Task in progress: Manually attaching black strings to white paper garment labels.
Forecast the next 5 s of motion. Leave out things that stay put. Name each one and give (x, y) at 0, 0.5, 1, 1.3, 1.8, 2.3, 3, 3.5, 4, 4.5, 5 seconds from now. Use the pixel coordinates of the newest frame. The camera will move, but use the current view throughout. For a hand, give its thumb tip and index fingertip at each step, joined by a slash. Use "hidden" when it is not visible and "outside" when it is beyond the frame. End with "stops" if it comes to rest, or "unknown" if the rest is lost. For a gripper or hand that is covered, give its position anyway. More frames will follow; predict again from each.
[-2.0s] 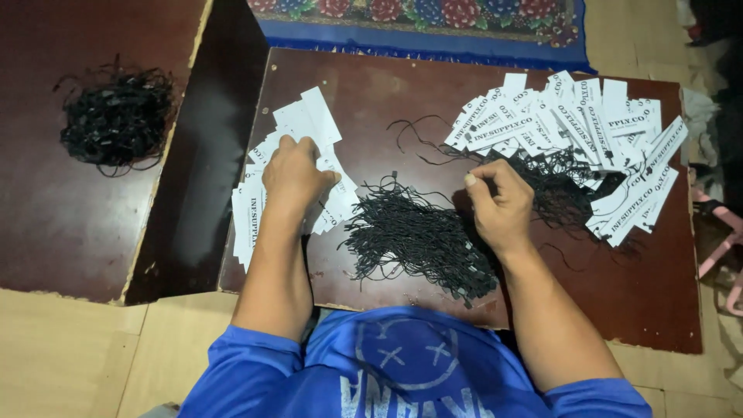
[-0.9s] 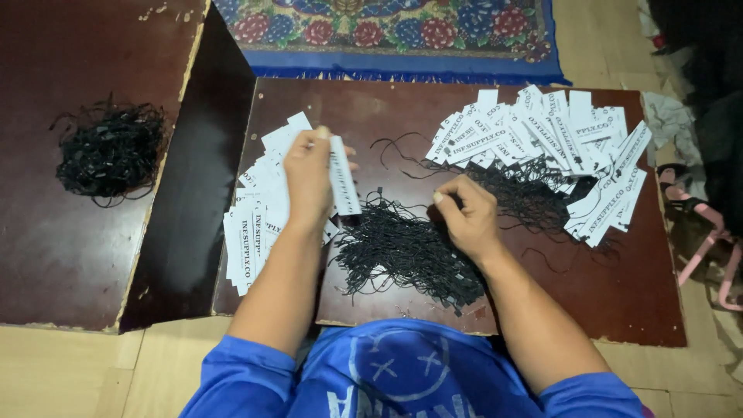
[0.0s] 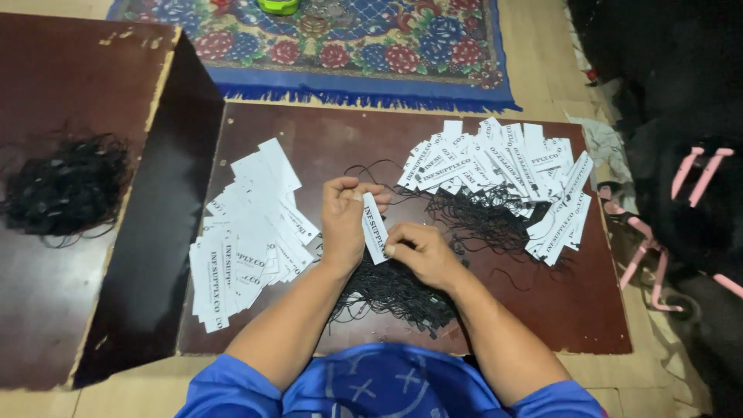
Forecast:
white printed paper label: (374, 229) (383, 214) (396, 235) (398, 237) (399, 238) (397, 249) (396, 254) stops
black tag string: hidden hidden hidden hidden hidden hidden hidden hidden hidden (393, 210) (404, 223)
left hand: (358, 194)/(354, 183) (378, 196)/(383, 181) (402, 213)/(410, 202) (404, 216)/(412, 205) (409, 221)/(415, 205) (403, 221)/(409, 216) (401, 221)/(402, 230) stops
right hand: (385, 247)/(388, 250) (400, 230)/(401, 231) (419, 213)/(418, 215) (419, 212)/(418, 216) (417, 215)/(417, 217) (411, 218)/(412, 222) (406, 225)/(408, 230) (406, 226)/(407, 230) (405, 227)/(404, 229) (402, 231)/(395, 220) (405, 232)/(405, 223)

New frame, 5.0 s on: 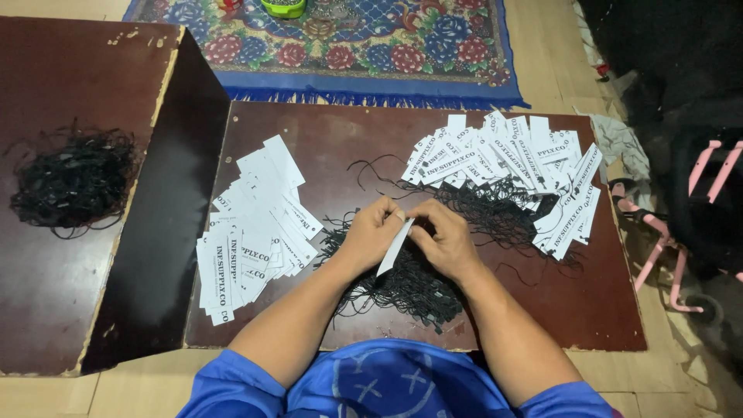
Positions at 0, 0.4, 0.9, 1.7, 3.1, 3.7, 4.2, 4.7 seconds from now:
white printed paper label: (395, 246) (396, 248) (396, 220) (483, 157) (480, 199) (411, 166) (401, 168) (401, 168)
black tag string: (406, 217) (408, 218) (397, 213) (408, 196) (429, 194) (398, 197) (399, 199) (410, 195)
left hand: (401, 213)/(403, 223) (398, 214)/(402, 222) (379, 194)/(382, 197) (354, 179)/(356, 180) (373, 190)/(378, 185) (371, 192)/(375, 187) (372, 196)/(378, 190) (380, 205)/(388, 198)
right hand: (408, 225)/(408, 216) (407, 227)/(406, 219) (413, 223)/(410, 226) (465, 190)/(466, 191) (506, 216)/(505, 203) (426, 192)/(418, 182) (425, 204)/(418, 196) (447, 226)/(444, 221)

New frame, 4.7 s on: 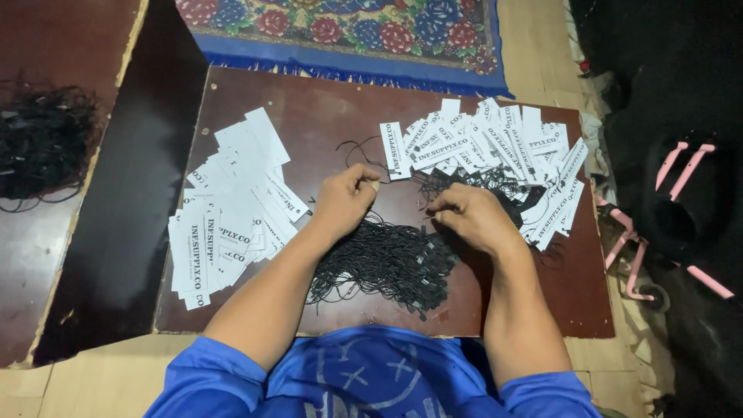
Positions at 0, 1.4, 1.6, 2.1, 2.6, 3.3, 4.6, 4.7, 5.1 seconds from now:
black tag string: hidden (416, 213) (406, 214) (409, 211) (407, 202) (404, 204) (394, 207) stops
left hand: (370, 189)/(378, 182) (390, 206)/(400, 189) (403, 227)/(408, 210) (394, 217)/(395, 214) (388, 205)/(392, 202) (385, 205)/(392, 199) (391, 211)/(403, 198) (392, 212)/(404, 199) (391, 207)/(392, 212)
right hand: (437, 213)/(433, 209) (426, 221)/(429, 219) (417, 217)/(417, 210) (422, 218)/(413, 202) (424, 208)/(420, 210) (416, 211)/(410, 195) (394, 213)/(396, 217) (396, 212)/(397, 216) (398, 208)/(399, 212)

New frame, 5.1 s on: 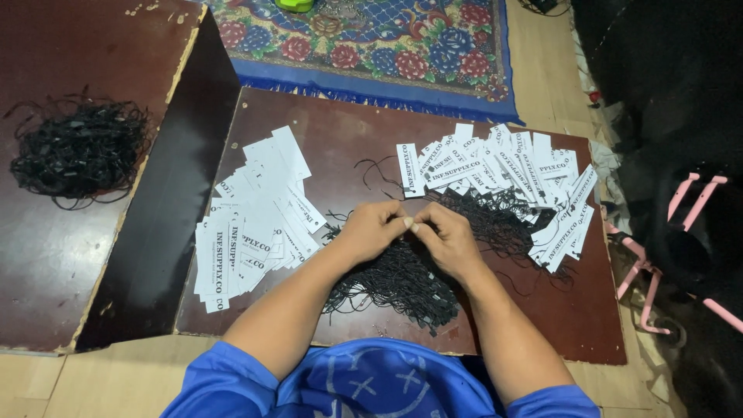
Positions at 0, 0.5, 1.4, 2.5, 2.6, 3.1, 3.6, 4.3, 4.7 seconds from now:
white printed paper label: hidden hidden hidden hidden hidden hidden hidden (283, 157) (285, 183)
left hand: (406, 222)/(407, 227) (406, 221)/(402, 230) (405, 222)/(400, 229) (285, 199)/(260, 189) (284, 198)/(260, 189) (280, 217)/(260, 197) (267, 188)/(264, 194) (250, 173)/(255, 165) (249, 179)/(254, 171)

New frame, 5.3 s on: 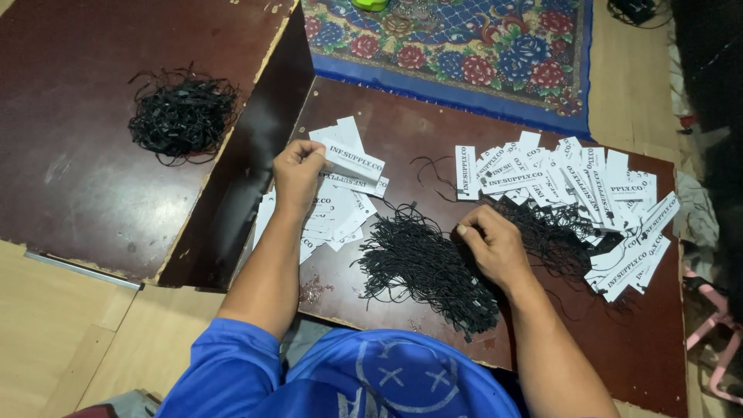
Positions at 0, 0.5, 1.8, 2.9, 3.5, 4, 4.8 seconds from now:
white printed paper label: (353, 160) (350, 164) (448, 223) (439, 244) (445, 244) (487, 189) (543, 184)
black tag string: (457, 232) (455, 233) (465, 218) (457, 222) (454, 210) (450, 200) (464, 205)
left hand: (323, 157)/(325, 153) (334, 157)/(332, 152) (456, 213)/(466, 198) (454, 216)/(457, 219) (450, 207)/(448, 221) (416, 176)/(414, 179) (430, 192)/(423, 195)
right hand: (462, 226)/(464, 231) (461, 226)/(462, 232) (471, 213)/(469, 217) (460, 221)/(463, 225) (452, 227)/(453, 209) (481, 216)/(482, 217) (519, 204)/(517, 201)

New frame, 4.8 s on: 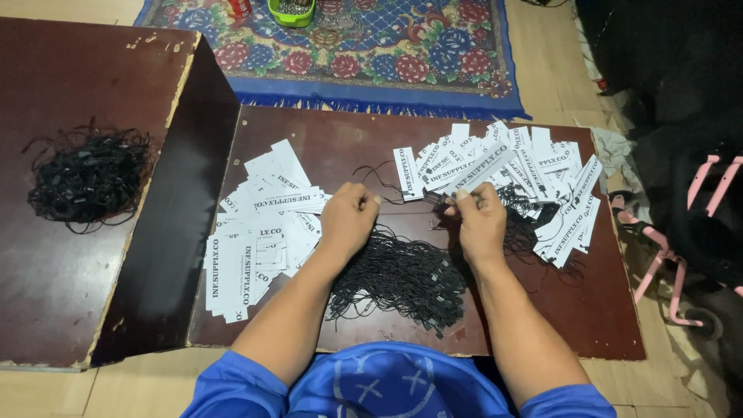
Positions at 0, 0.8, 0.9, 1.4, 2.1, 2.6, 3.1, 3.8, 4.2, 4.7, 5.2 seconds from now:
white printed paper label: (478, 173) (494, 156) (484, 163) (472, 169) (463, 170) stops
black tag string: (412, 207) (429, 199) (427, 200) (421, 201) hidden hidden hidden hidden hidden hidden hidden
black tag string: hidden hidden hidden hidden hidden hidden (372, 221) (405, 224) (407, 226) (413, 228) (420, 213)
left hand: (377, 201)/(371, 205) (375, 197)/(378, 194) (375, 198)/(378, 194) (378, 198)/(379, 197) (376, 197)/(378, 194) (355, 190)/(360, 184) (364, 213)/(360, 215) (407, 227)/(405, 221) (401, 221)/(406, 204) (400, 230)/(402, 231) (380, 229)/(378, 231)
right hand: (462, 195)/(460, 192) (494, 191)/(499, 177) (481, 191)/(481, 185) (466, 198)/(466, 185) (414, 240)/(414, 235) (424, 226)/(421, 222) (415, 226)/(412, 224) (403, 237)/(406, 223) (404, 231)/(404, 221) (430, 218)/(435, 220) (469, 195)/(471, 193)

